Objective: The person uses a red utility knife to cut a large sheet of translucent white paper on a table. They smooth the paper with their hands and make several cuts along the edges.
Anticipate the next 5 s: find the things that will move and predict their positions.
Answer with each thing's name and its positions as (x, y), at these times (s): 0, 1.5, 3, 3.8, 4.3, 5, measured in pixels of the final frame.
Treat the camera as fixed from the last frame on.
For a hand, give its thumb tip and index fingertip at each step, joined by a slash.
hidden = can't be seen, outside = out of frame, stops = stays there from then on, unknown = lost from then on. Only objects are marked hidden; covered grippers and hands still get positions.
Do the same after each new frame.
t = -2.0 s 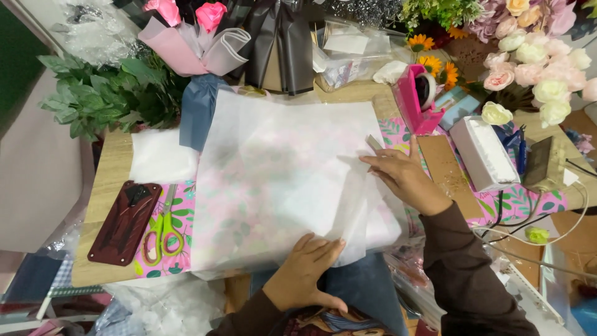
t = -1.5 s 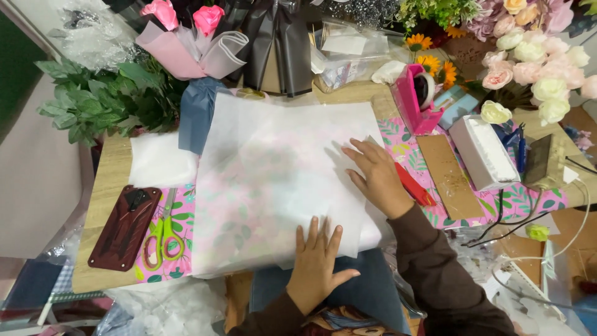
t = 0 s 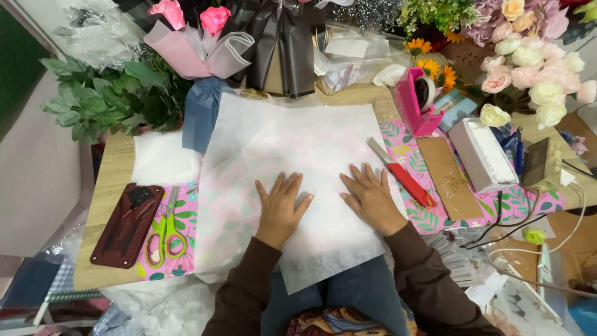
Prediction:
large translucent white paper sheet: (303, 189) (301, 183) (299, 181) (295, 175) (296, 173) (299, 179)

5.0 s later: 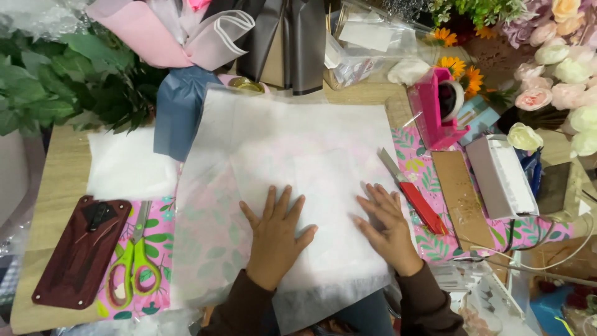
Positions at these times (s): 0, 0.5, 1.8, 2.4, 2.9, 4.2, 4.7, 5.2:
large translucent white paper sheet: (298, 199) (297, 207) (295, 200) (295, 198) (297, 202) (302, 202) (312, 205) (323, 208)
left hand: (315, 227)/(303, 199) (316, 230)/(304, 201) (315, 230)/(300, 201) (321, 246)/(299, 201) (323, 250)/(299, 202) (325, 249)/(301, 203) (313, 216)/(304, 186) (349, 220)/(350, 207)
right hand: (355, 221)/(356, 198) (340, 234)/(337, 213) (348, 250)/(345, 220) (347, 249)/(344, 218) (347, 250)/(345, 216) (333, 227)/(349, 193) (337, 227)/(351, 193) (341, 226)/(354, 192)

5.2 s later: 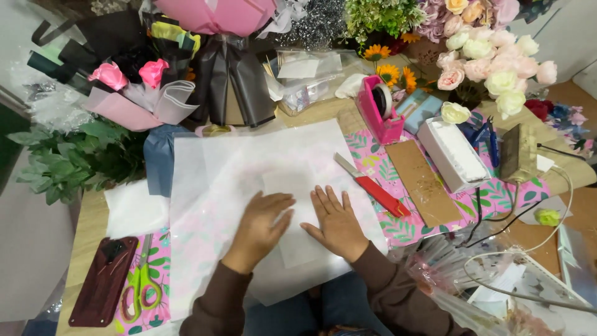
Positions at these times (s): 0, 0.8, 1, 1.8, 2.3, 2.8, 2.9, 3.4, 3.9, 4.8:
large translucent white paper sheet: (278, 211) (275, 206) (274, 210) (267, 210) (267, 211) (265, 209) (265, 209) (266, 209) stops
left hand: (293, 214)/(296, 204) (316, 190)/(313, 172) (317, 192)/(313, 173) (317, 197)/(312, 174) (310, 175)/(310, 161) (311, 222)/(306, 201) (311, 222)/(306, 201) (314, 226)/(305, 201) stops
right hand: (300, 224)/(312, 195) (300, 225)/(311, 196) (304, 233)/(313, 204) (322, 271)/(317, 244) (304, 264)/(305, 229) (303, 263)/(306, 230) (303, 263)/(306, 231) (375, 199)/(374, 185) (377, 199)/(380, 181) (375, 200)/(375, 187)

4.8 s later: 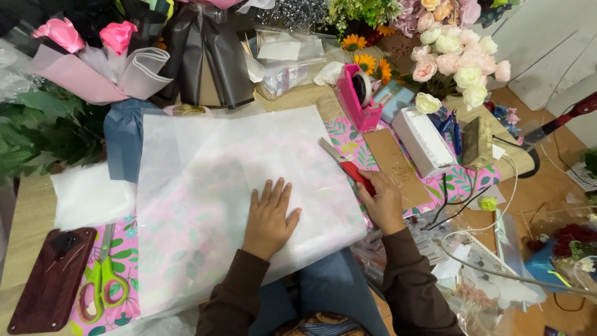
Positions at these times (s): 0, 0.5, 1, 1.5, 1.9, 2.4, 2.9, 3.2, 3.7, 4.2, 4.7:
red utility knife: (348, 167) (369, 166) (365, 259) (360, 266) (357, 267) (343, 269) (339, 255) (358, 267) (349, 277) (348, 274) (341, 266)
left hand: (300, 210)/(290, 185) (299, 210)/(289, 185) (298, 210)/(289, 185) (305, 215)/(289, 186) (306, 218)/(288, 186) (309, 221)/(295, 185) stops
right hand: (358, 184)/(358, 171) (374, 181)/(378, 162) (381, 277)/(372, 252) (373, 287)/(368, 259) (366, 288)/(364, 261) (347, 293)/(349, 262) (339, 284)/(345, 252) (367, 295)/(365, 264) (362, 302)/(351, 269) (358, 299)/(351, 266) (348, 294)/(347, 262)

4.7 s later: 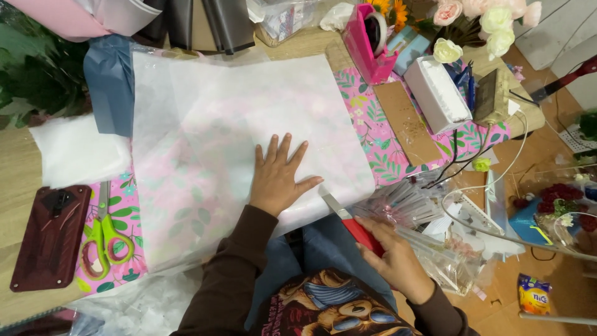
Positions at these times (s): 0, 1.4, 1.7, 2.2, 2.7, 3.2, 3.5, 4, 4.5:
red utility knife: (350, 222) (348, 207) (342, 207) (352, 203) (348, 196) (345, 189) (334, 178) (335, 173) (337, 166)
right hand: (358, 247)/(357, 217) (358, 230)/(357, 199) (352, 229)/(352, 201) (363, 221)/(361, 202) (359, 215)/(357, 196) (355, 206)/(354, 187) (342, 195)/(342, 177) (344, 188)/(343, 172) (347, 184)/(345, 165)

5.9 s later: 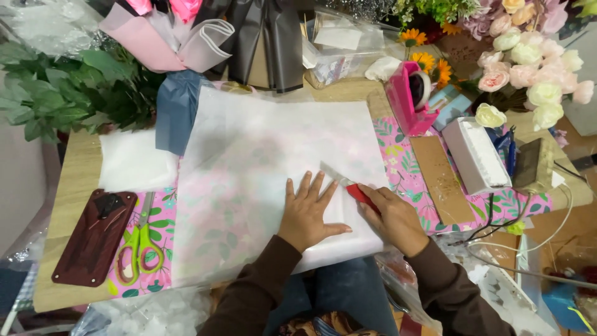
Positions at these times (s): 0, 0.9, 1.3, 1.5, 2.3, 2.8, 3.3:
left hand: (351, 231)/(335, 183) (350, 231)/(335, 183) (351, 231)/(335, 184) (351, 232)/(335, 184) (345, 212)/(327, 183) (331, 210)/(326, 183) (324, 212)/(326, 181)
right hand: (360, 206)/(360, 188) (363, 199)/(361, 181) (368, 198)/(366, 179) (365, 192)/(361, 175) stops

